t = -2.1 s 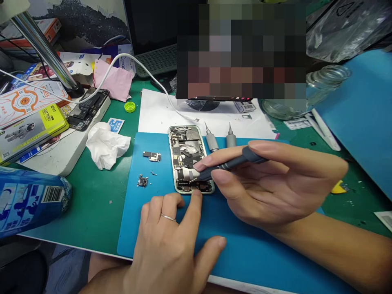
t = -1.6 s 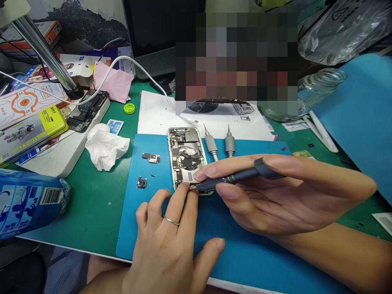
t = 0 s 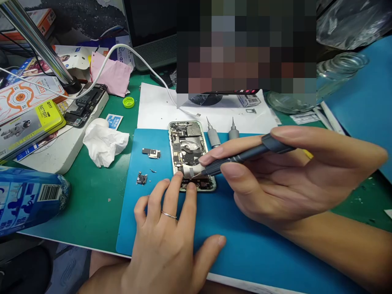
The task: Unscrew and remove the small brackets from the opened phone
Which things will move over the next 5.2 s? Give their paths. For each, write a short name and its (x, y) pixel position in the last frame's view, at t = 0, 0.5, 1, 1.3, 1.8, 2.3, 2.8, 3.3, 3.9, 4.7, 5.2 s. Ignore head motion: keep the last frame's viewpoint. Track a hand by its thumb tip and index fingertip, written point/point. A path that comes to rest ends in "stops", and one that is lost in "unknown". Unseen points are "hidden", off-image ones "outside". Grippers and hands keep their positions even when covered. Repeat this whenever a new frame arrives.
dark gray precision screwdriver: (240, 158) (223, 164) (224, 161) (223, 161) (224, 161) (226, 161) (235, 155) (233, 153) (225, 158) (223, 159) (221, 155)
left hand: (220, 229)/(194, 185) (218, 228)/(191, 186) (218, 227)/(194, 187) (220, 228)/(195, 188) (217, 226)/(194, 187) (218, 227)/(195, 188) (221, 228)/(198, 188) (221, 230)/(200, 192) (223, 230)/(202, 194) (220, 228)/(199, 192) (221, 228)/(199, 190)
right hand: (212, 169)/(291, 135) (201, 171)/(248, 143) (203, 169)/(246, 140) (203, 169)/(246, 138) (202, 170)/(247, 139) (203, 171)/(244, 133) (207, 165)/(271, 127) (208, 161)/(270, 123) (204, 164)/(232, 134) (201, 168)/(231, 139) (201, 166)/(240, 133)

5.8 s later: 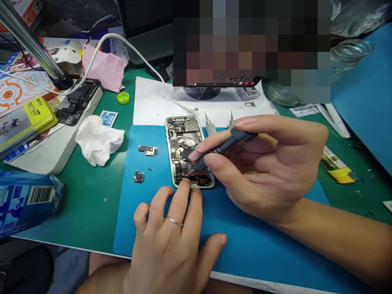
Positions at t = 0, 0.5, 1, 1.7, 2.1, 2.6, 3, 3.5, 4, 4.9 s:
dark gray precision screwdriver: (220, 149) (220, 150) (219, 147) (221, 146) (229, 153) (237, 156) (241, 154) (242, 151) (239, 148) (248, 147)
left hand: (221, 226)/(197, 190) (222, 226)/(196, 189) (222, 225)/(197, 184) (223, 226)/(198, 185) (222, 226)/(194, 181) (216, 221)/(193, 180) (216, 221)/(192, 180) (216, 223)/(193, 180) (219, 224)/(196, 183) (217, 227)/(196, 193)
right hand: (200, 161)/(242, 121) (199, 163)/(235, 125) (200, 159)/(234, 124) (202, 160)/(245, 121) (203, 168)/(260, 125) unknown

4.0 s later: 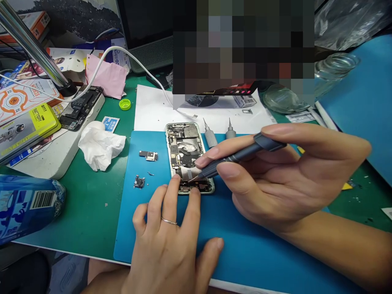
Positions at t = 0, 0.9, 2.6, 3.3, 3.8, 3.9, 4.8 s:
dark gray precision screwdriver: (238, 156) (248, 158) (257, 159) (246, 139) stops
gray screwdriver with white rings: (210, 138) (210, 138) (210, 138) (282, 185) (286, 171) (281, 173) (241, 165)
left hand: (220, 230)/(197, 189) (218, 234)/(196, 198) unknown

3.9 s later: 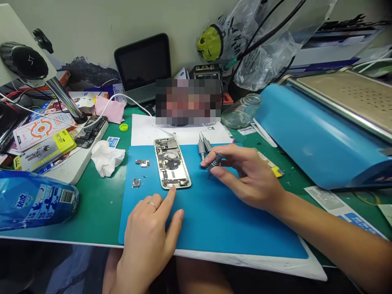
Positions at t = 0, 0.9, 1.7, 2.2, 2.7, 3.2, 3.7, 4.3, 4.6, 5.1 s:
gray screwdriver with white rings: (214, 163) (191, 164) (185, 174) (183, 176) (182, 179) stops
left hand: (178, 208)/(176, 188) (182, 210)/(177, 189) (185, 211)/(178, 192) (185, 211)/(178, 192) (186, 212)/(179, 195) stops
right hand: (211, 170)/(209, 153) (179, 172)/(193, 144) (177, 179)/(182, 154) (174, 182)/(174, 158) (174, 185)/(173, 163) (176, 182)/(171, 162) (175, 182)/(169, 165) (176, 181)/(171, 167) (175, 180)/(169, 166) (175, 179)/(169, 164)

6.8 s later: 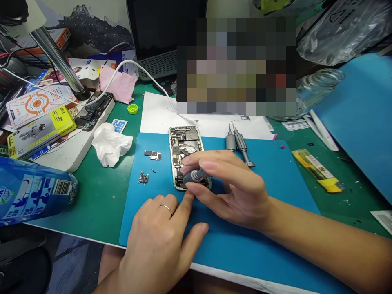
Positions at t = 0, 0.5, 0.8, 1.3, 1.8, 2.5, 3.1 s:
gray screwdriver with white rings: (197, 176) (196, 176) (196, 173) (202, 168) (204, 165) (214, 165) (218, 163)
left hand: (202, 220)/(193, 199) (203, 219)/(193, 201) (203, 220)/(195, 198) (199, 220)/(194, 195) (199, 217)/(191, 183) (200, 216)/(189, 179) (205, 219)/(189, 179)
right hand: (189, 185)/(201, 166) (193, 185)/(204, 165) (189, 183)/(203, 161) (193, 178)/(212, 150) (192, 177)/(217, 146) (198, 176)/(238, 146) (201, 175)/(243, 141)

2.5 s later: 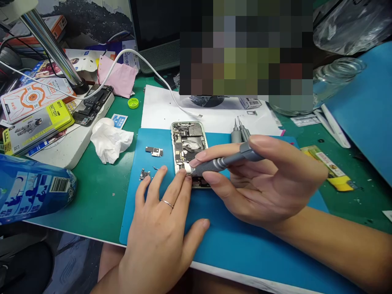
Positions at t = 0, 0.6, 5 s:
gray screwdriver with white rings: (223, 162) (227, 160) (235, 160)
left hand: (204, 215)/(192, 176) (208, 217)/(192, 176) (263, 263)/(257, 252)
right hand: (202, 173)/(258, 139) (206, 172)/(264, 133) unknown

